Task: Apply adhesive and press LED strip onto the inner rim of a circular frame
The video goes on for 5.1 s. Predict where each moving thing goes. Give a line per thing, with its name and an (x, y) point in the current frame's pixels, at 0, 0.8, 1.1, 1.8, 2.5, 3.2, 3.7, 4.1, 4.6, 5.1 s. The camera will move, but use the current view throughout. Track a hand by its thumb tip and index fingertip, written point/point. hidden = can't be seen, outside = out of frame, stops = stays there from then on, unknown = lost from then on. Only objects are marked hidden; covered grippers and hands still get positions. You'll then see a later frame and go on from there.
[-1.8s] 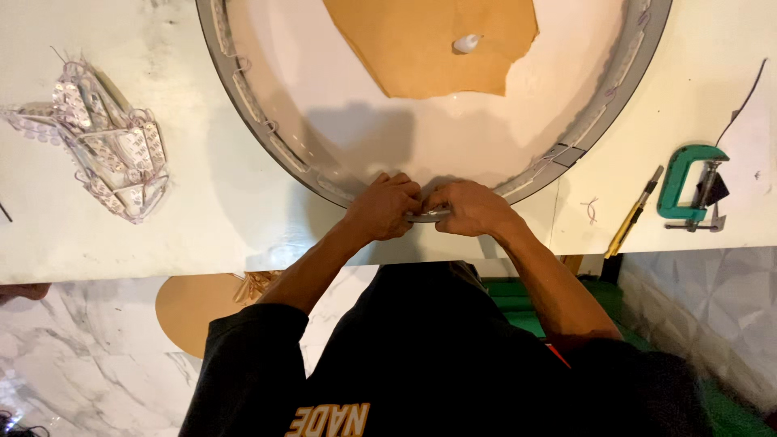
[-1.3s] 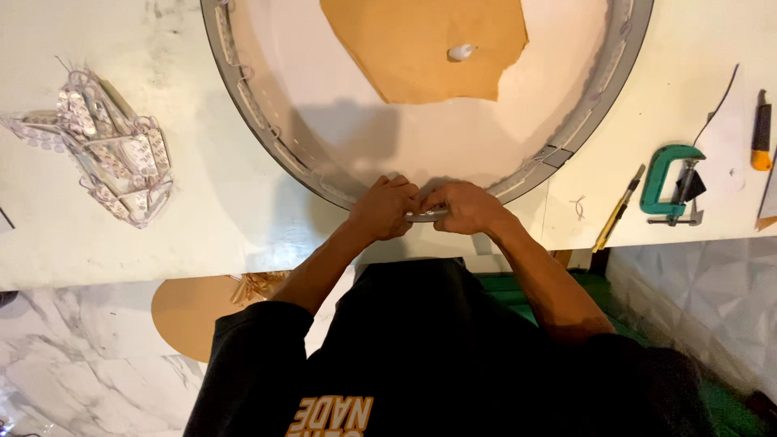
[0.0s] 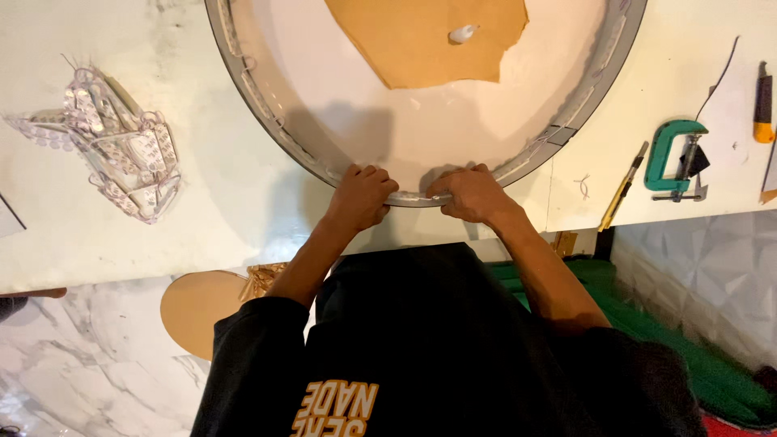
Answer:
large round frame with grey rim: (425, 75) (427, 77) (429, 71) (436, 54) (438, 54) (438, 65) (440, 66) (439, 61) (436, 60) (433, 56)
left hand: (386, 206)/(389, 190) (364, 201)/(371, 184) (368, 197)/(372, 189) (398, 196)/(409, 170) (395, 192)/(402, 175) (396, 194)/(399, 188) (402, 194)/(405, 191) (401, 196)/(394, 190) (395, 199)/(390, 192) (382, 185)/(399, 193)
right hand: (449, 207)/(426, 198) (524, 158)/(582, 143) (527, 163)/(577, 133) (437, 174)/(425, 167) (415, 185)/(406, 185) (406, 187)/(403, 180) (406, 184)/(404, 175) (408, 182)/(405, 174) (414, 184)/(410, 178) (461, 58)/(508, 12)

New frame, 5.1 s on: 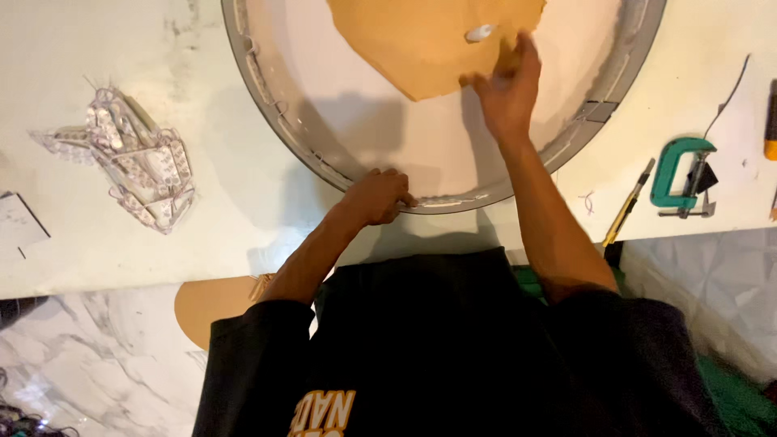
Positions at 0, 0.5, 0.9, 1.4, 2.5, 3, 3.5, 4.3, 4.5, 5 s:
large round frame with grey rim: (442, 75) (441, 73) (440, 81) (435, 91) (436, 96) (438, 92) (443, 79) stops
small white glue bottle: (480, 33) (486, 61) (460, 163) (448, 173) (443, 185) (489, 119) (462, 43) stops
left hand: (390, 200)/(407, 207) (390, 203)/(412, 206) (396, 208)/(410, 205) (397, 211)/(410, 206) (396, 212)/(411, 209) (395, 209)/(414, 207) (389, 205)/(416, 208) (401, 210)/(413, 205) stops
right hand: (469, 79)/(517, 35) (465, 69)/(464, 70) (462, 171)/(461, 157) (441, 172)/(441, 176) (437, 185)/(435, 185) (480, 129)/(494, 108) (456, 49)/(458, 32) (417, 221)/(420, 206) (418, 217)/(425, 207) (419, 214)/(425, 207)

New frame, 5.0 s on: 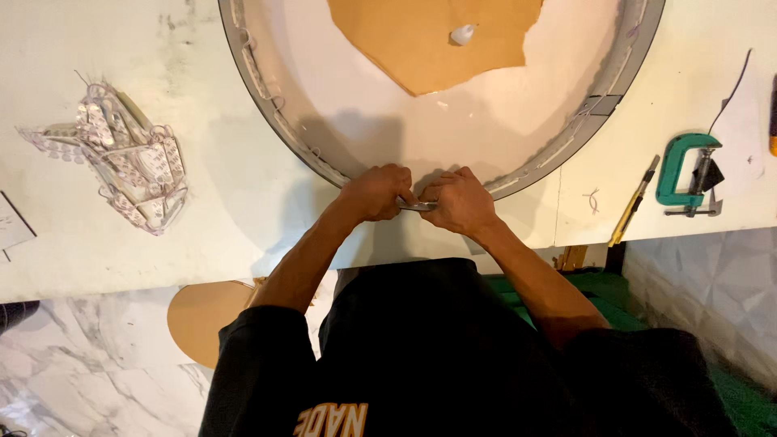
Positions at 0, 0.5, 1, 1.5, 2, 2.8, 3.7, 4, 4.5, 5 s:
large round frame with grey rim: (439, 75) (440, 75) (439, 76) (437, 75) (437, 75) outside (429, 1) (437, 5) (447, 11) (446, 8)

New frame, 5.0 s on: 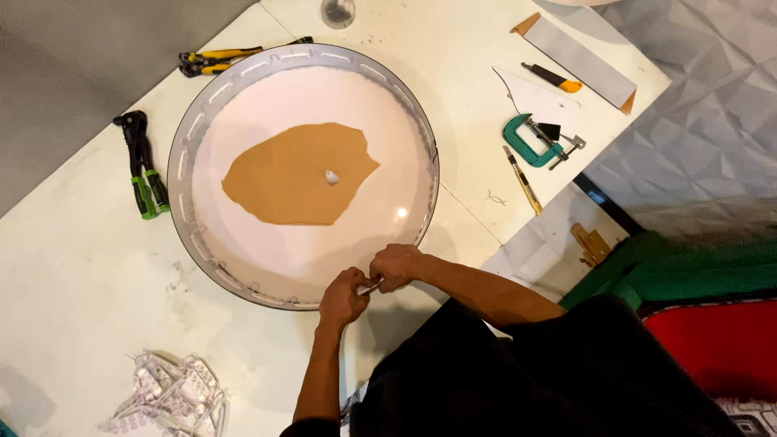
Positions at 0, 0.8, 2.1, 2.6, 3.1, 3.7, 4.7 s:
large round frame with grey rim: (303, 176) (305, 178) (330, 212) (330, 211) (345, 194) (356, 187) (350, 195)
left hand: (363, 295)/(369, 290) (366, 293)/(367, 289) (367, 301)/(368, 292) (362, 308)/(360, 278) (326, 305)/(324, 272) (402, 281)/(392, 259) (409, 262)/(409, 257)
right hand: (383, 289)/(379, 283) (381, 284)/(383, 280) (384, 289)/(383, 283) (400, 278)/(385, 269) (442, 233)/(423, 226) (461, 215)/(431, 206) (414, 246)/(413, 249)

